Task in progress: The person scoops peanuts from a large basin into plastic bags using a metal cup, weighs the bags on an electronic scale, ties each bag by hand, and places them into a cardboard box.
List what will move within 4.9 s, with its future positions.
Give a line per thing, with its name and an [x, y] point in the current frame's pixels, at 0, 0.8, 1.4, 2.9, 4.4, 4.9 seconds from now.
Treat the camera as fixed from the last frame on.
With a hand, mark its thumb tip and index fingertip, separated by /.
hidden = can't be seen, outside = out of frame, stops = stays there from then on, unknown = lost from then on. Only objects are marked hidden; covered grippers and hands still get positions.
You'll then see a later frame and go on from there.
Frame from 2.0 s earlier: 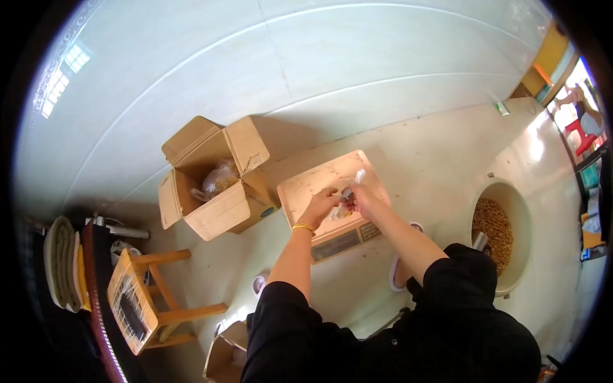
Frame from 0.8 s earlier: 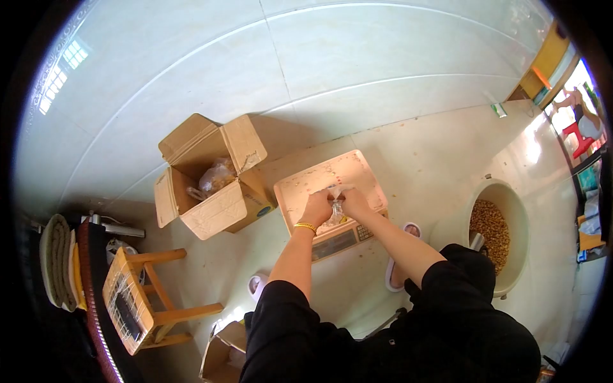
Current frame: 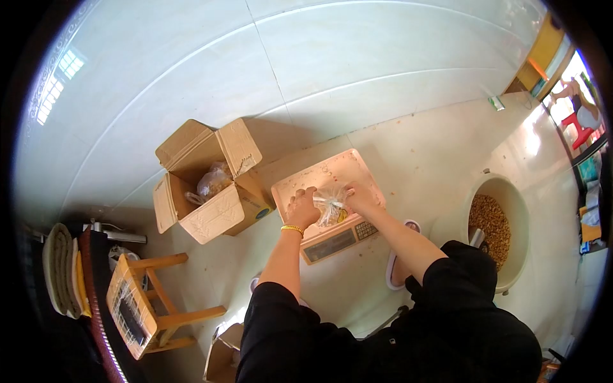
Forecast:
clear plastic bag of peanuts: [331, 210] [293, 192] [208, 179] [207, 187] stops
clear plastic bag with handles: hidden hidden hidden hidden [309, 212] [330, 252]
left hand: [314, 206]/[316, 192] [279, 180]/[278, 173] [191, 170]/[184, 161] [262, 358]/[264, 356] [264, 212]/[268, 206] [278, 228]/[283, 222]
right hand: [345, 202]/[343, 192] [342, 189]/[340, 177] [340, 199]/[336, 194] [422, 272]/[421, 261] [334, 218]/[344, 177] [372, 259]/[357, 243]

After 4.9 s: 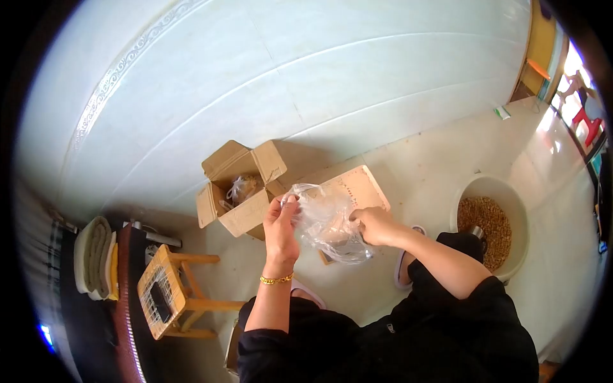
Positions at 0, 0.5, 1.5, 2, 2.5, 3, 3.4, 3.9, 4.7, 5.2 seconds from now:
clear plastic bag with handles: [328, 222] [323, 209] [341, 234] [337, 220] [323, 223] [309, 222] [316, 239] [333, 250] [344, 214] [348, 197]
metal cup with handle: [477, 234] [477, 234] [477, 234] [477, 234] [477, 234] [477, 234] [477, 234] [476, 235] [474, 238] [489, 223]
left hand: [290, 198]/[294, 196] [298, 203]/[305, 206] [300, 214]/[306, 211] [299, 215]/[308, 215] [292, 210]/[300, 203] [290, 211]/[296, 205] [303, 209]/[305, 219] [329, 199]/[331, 207] [324, 199]/[329, 192] [329, 200]/[334, 192]
right hand: [362, 234]/[352, 223] [332, 225]/[326, 217] [369, 252]/[361, 243] [375, 229]/[373, 222] [298, 297]/[281, 269] outside [471, 183]/[472, 169] [469, 232]/[470, 221] [475, 268]/[482, 266] [486, 240]/[489, 236]

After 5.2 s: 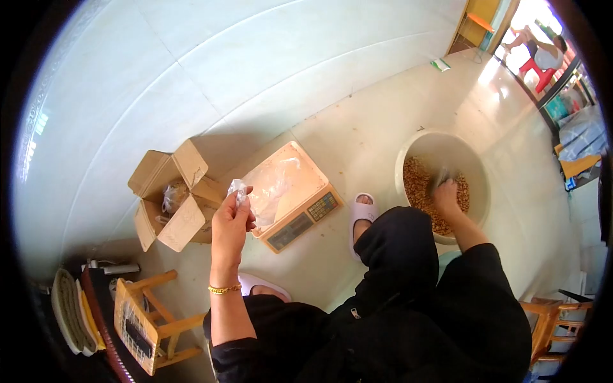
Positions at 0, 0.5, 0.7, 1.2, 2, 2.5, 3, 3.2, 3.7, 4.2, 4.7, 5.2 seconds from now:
clear plastic bag with handles: [268, 191] [271, 175] [269, 170] [252, 175] [262, 244] [254, 195] [264, 191] [262, 194] [264, 191] [270, 192] stops
metal cup with handle: [442, 180] [421, 198] [426, 198] [442, 188] [255, 216] [268, 183] [274, 179] [274, 181] [269, 177] [273, 176] [279, 166] [278, 161]
left hand: [246, 201]/[252, 190] [253, 197]/[258, 191] [253, 198]/[258, 193] [253, 195]/[262, 193] [221, 202]/[229, 189] [231, 202]/[239, 201] [245, 194]/[252, 196] [243, 196]/[248, 196] [245, 192]/[250, 194] [258, 187]/[261, 188] [252, 188]/[254, 187] [250, 189]/[254, 188]
right hand: [441, 198]/[444, 193] [417, 203]/[423, 204] [442, 186]/[438, 197] [458, 182]/[454, 188] [272, 196]/[280, 202] [270, 177]/[275, 178] [281, 176]/[286, 172] [276, 177]/[285, 176] [280, 174]/[282, 171] [281, 173]/[285, 168] stops

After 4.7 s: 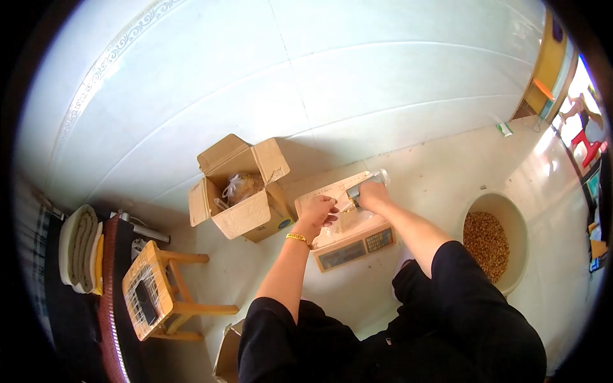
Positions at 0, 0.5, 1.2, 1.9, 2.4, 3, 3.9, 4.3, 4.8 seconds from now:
metal cup with handle: [362, 190] [363, 185] [365, 185] [357, 185] [351, 193] [381, 143] [473, 253] [476, 254] [490, 211]
right hand: [364, 198]/[365, 195] [364, 197]/[365, 194] [368, 198]/[368, 197] [364, 198]/[363, 198] [359, 195]/[362, 194] [402, 135]/[406, 148] [462, 262]/[469, 259] [490, 249]/[486, 256] [512, 217]/[509, 224]

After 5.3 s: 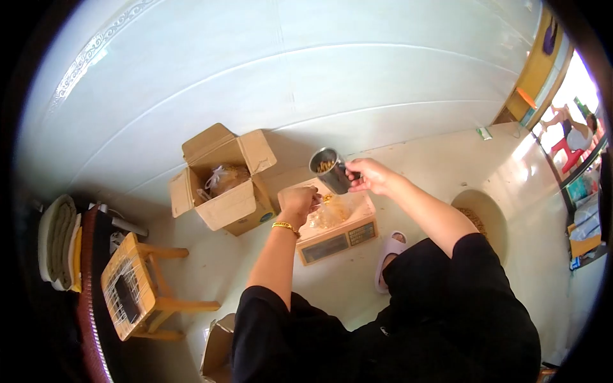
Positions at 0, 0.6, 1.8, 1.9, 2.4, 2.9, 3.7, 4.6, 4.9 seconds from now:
metal cup with handle: [330, 169] [343, 185] [340, 182] [343, 181] [340, 189] [338, 192] [343, 179] [346, 182] [339, 185]
left hand: [315, 188]/[318, 191] [314, 196]/[317, 201] [381, 306]/[377, 304] [384, 300]/[381, 297] [371, 298]/[368, 297] [331, 224]/[327, 206] [322, 229]/[323, 208] [367, 268]/[367, 266] [367, 268]/[366, 267]
right hand: [346, 164]/[348, 171] [342, 196]/[347, 194] [344, 198]/[347, 195] [344, 197]/[347, 193] [346, 190]/[348, 188] [346, 185]/[350, 189] [353, 174]/[356, 175] [345, 191]/[350, 189] [339, 194]/[344, 193]

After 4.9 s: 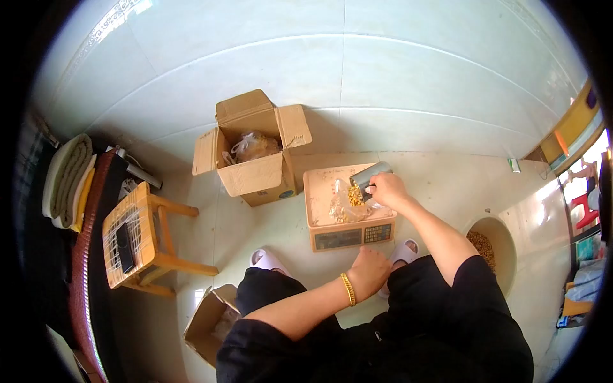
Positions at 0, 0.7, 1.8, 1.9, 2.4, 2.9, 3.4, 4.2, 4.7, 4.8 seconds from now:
clear plastic bag with handles: [352, 201] [352, 201] [352, 201] [352, 201] [352, 201] [352, 201] [352, 201] [357, 199] [366, 206] [365, 207]
metal cup with handle: [370, 179] [381, 177] [468, 274] stops
left hand: [380, 270]/[379, 269] [379, 269]/[379, 268] [324, 237]/[322, 235] [317, 207]/[316, 205] [322, 179]/[322, 175] [322, 177]/[322, 176] [357, 198]/[360, 194] [345, 177]/[345, 181] [353, 187]/[350, 184] [356, 178]/[353, 177]
right hand: [369, 189]/[374, 189] [385, 175]/[392, 179] [477, 245]/[476, 245] [471, 232]/[469, 229] [396, 169]/[394, 169] [360, 173]/[360, 172] [366, 166]/[364, 166] [392, 187]/[392, 186] [385, 178]/[382, 178] [378, 186]/[374, 186]

